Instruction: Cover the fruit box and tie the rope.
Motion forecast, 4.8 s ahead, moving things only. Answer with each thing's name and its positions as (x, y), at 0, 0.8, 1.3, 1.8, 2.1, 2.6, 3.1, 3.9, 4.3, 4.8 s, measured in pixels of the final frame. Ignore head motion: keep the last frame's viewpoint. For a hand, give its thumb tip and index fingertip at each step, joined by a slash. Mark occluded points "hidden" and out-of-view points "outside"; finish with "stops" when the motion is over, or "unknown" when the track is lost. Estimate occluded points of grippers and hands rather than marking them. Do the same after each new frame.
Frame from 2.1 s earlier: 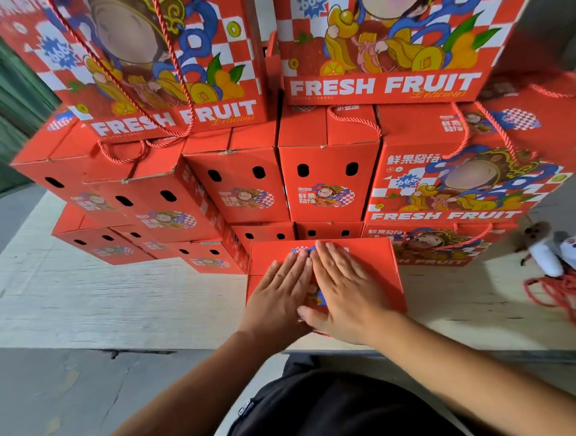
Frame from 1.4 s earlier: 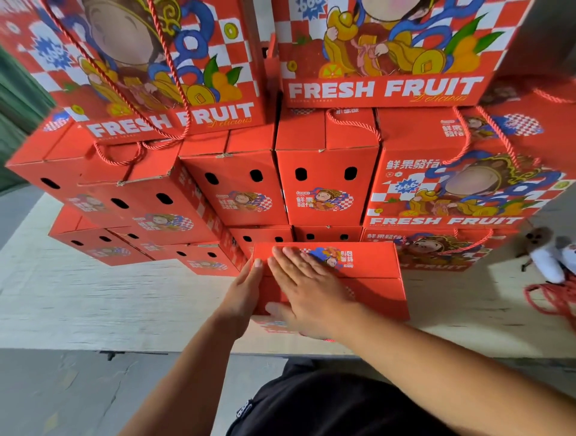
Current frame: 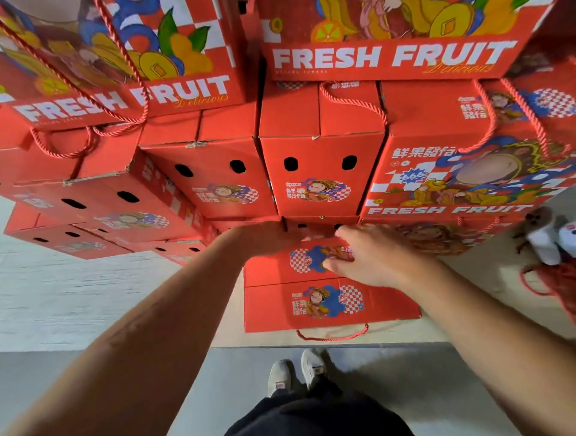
red fruit gift box with rope handles: (328, 289) (314, 290) (275, 312) (199, 377) (163, 393) (87, 367) outside outside outside hidden
left hand: (305, 230)/(298, 230) (310, 242)/(313, 235) (254, 262)/(244, 230) (167, 320)/(155, 269) (99, 353)/(123, 323) (34, 365)/(75, 357) outside outside outside (266, 308)/(282, 304)
right hand: (326, 261)/(337, 242) (335, 280)/(337, 289) (292, 226)/(298, 255) (224, 176)/(219, 236) (127, 239)/(140, 294) outside outside outside outside (272, 325)/(272, 281)

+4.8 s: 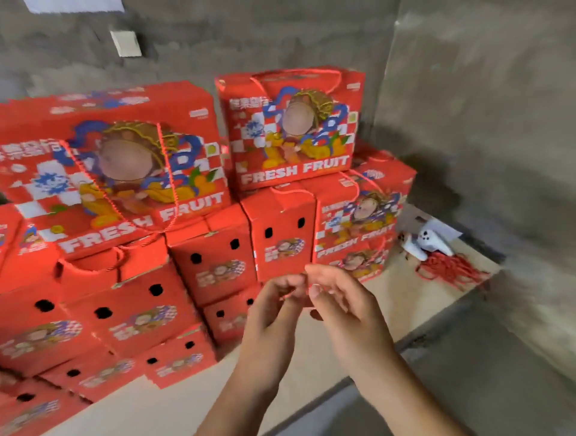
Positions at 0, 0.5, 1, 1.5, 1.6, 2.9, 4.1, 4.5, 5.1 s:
left hand: (302, 289)/(309, 285) (441, 189)/(444, 187) (419, 152)/(418, 147) (403, 160)/(395, 154) (395, 159)/(383, 152) unknown
right hand: (312, 289)/(301, 270) (450, 183)/(442, 174) (432, 148)/(421, 137) (404, 159)/(397, 156) (393, 157)/(384, 156) unknown

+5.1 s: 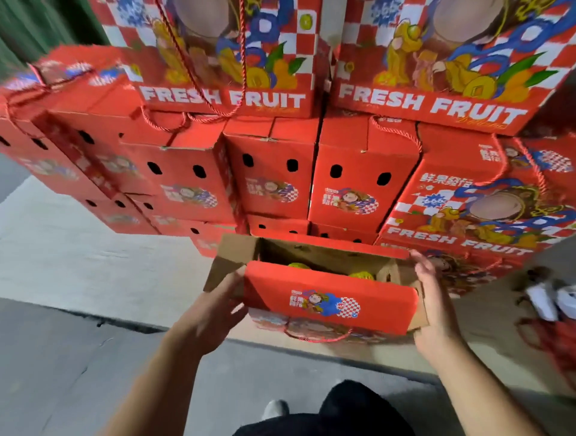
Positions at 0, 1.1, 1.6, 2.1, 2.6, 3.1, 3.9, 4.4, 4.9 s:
red fruit gift box with rope handles: hidden (316, 294) (319, 309) (319, 311) (316, 294) (317, 292) (312, 301) stops

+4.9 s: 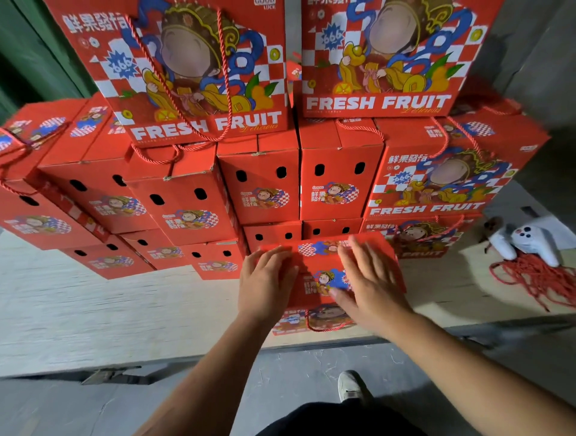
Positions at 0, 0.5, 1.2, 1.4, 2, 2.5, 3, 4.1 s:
left hand: (294, 267)/(290, 254) (315, 255)/(304, 239) (314, 266)/(315, 233) (315, 268)/(306, 241) (291, 268)/(275, 255) (291, 257)/(266, 247) (237, 250)/(256, 248) (297, 236)/(295, 240)
right hand: (331, 287)/(342, 244) (325, 314)/(338, 261) (319, 309)/(334, 247) (311, 262)/(327, 228) (288, 296)/(301, 259) (320, 273)/(343, 243) (374, 239)/(392, 222) (389, 280)/(356, 294)

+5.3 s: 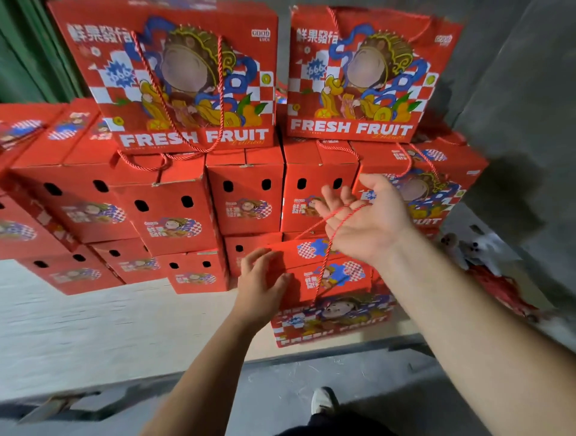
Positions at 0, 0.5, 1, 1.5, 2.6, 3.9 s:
red fruit gift box with rope handles: (328, 292) (342, 304) (454, 274) outside (459, 98) (451, 108)
left hand: (287, 273)/(274, 250) (293, 281)/(298, 279) (391, 261)/(373, 244) outside (487, 149)/(482, 130) (462, 144)/(449, 146)
right hand: (351, 178)/(340, 187) (386, 275)/(389, 286) (541, 237)/(522, 235) outside (519, 67)/(485, 57) (463, 155)/(455, 152)

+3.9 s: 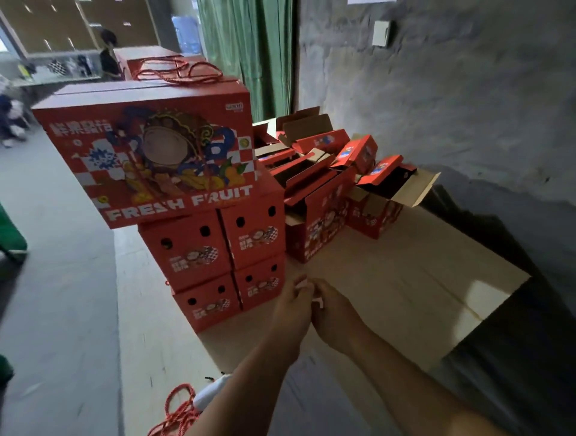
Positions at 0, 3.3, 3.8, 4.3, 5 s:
red fruit gift box with rope handles: (385, 198) (107, 341) (93, 299) (143, 256) (141, 264)
left hand: (309, 281)/(309, 273) outside outside/(11, 244) (75, 210)/(75, 210) (75, 209)/(101, 192)

